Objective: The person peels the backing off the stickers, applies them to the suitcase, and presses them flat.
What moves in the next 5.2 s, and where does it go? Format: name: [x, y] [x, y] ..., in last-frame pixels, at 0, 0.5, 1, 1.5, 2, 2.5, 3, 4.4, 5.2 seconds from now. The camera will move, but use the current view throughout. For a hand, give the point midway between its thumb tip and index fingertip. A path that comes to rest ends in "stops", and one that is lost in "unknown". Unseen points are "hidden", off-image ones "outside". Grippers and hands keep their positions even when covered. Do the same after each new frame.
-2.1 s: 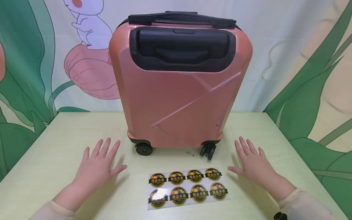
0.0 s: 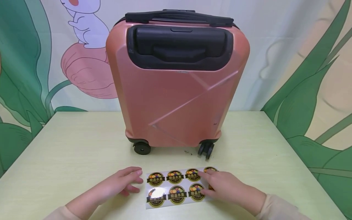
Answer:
white sticker backing sheet: [186, 185] [187, 186] [188, 185] [188, 185] [188, 187] [191, 182] [198, 182] stops
round black-and-gold fruit sticker: [156, 179] [156, 179] [156, 179] [156, 179] [159, 180] [162, 173] [169, 173] [174, 171] [173, 172]
left hand: [144, 166] [146, 164] [147, 162] [153, 165] [159, 171] [162, 168] [169, 172] stops
right hand: [198, 176] [196, 180] [196, 180] [196, 180] [195, 180] [192, 172] [178, 171] [172, 173] [172, 174]

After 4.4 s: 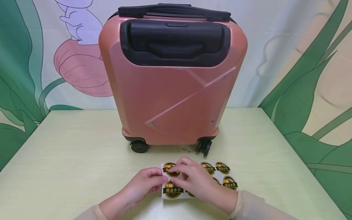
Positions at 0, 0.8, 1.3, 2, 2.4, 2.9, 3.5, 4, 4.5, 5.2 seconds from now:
round black-and-gold fruit sticker: [171, 170] [170, 170] [170, 171] [170, 168] [170, 166] [171, 164] [172, 164] [177, 160] [179, 161] [175, 158]
left hand: [169, 173] [168, 171] [169, 171] [170, 170] [170, 172] [168, 172] [166, 172] [164, 171] [160, 168] [172, 161]
right hand: [170, 171] [170, 172] [170, 172] [172, 170] [173, 168] [174, 166] [177, 160] [182, 156] [183, 156] [175, 162]

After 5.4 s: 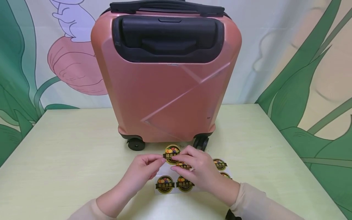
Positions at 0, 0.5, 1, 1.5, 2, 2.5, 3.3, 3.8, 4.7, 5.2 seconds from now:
pink hard-shell suitcase: [167, 75] [167, 75] [167, 75] [167, 75] [167, 75] [172, 76] [176, 77] stops
round black-and-gold fruit sticker: [173, 154] [171, 152] [170, 152] [195, 125] [201, 115] [205, 114] [211, 108] [169, 98] [140, 80] [135, 78]
left hand: [168, 158] [166, 155] [164, 153] [140, 130] [121, 102] [130, 104] [130, 93] [132, 90] [124, 77] [123, 72]
right hand: [172, 157] [179, 149] [180, 149] [202, 127] [207, 119] [211, 116] [216, 112] [180, 103] [155, 84] [149, 83]

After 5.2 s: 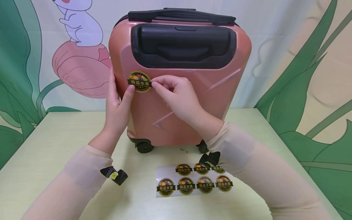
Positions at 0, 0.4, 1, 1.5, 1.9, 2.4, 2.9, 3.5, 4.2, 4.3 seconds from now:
left hand: [128, 76] [129, 76] [129, 76] [129, 75] [128, 71] [126, 72] [136, 87] [146, 93] [150, 94] [150, 96]
right hand: [153, 86] [152, 86] [152, 86] [152, 86] [153, 86] [181, 73] [181, 77] stops

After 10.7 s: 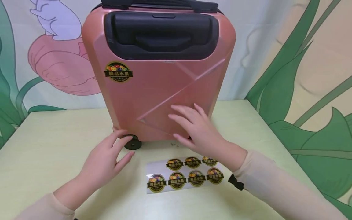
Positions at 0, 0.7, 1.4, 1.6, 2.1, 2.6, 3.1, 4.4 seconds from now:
white sticker backing sheet: [185, 171] [185, 171] [188, 169] [188, 166] [191, 164] [190, 161] stops
round black-and-gold fruit sticker: [156, 183] [156, 183] [156, 183] [156, 183] [165, 165] [167, 160] stops
left hand: [137, 141] [147, 179] [156, 178] [158, 174] [164, 171] [166, 167] [167, 167] [163, 172]
right hand: [172, 123] [177, 172] [170, 175] [169, 173] [168, 168] [168, 166] [167, 166] [170, 162]

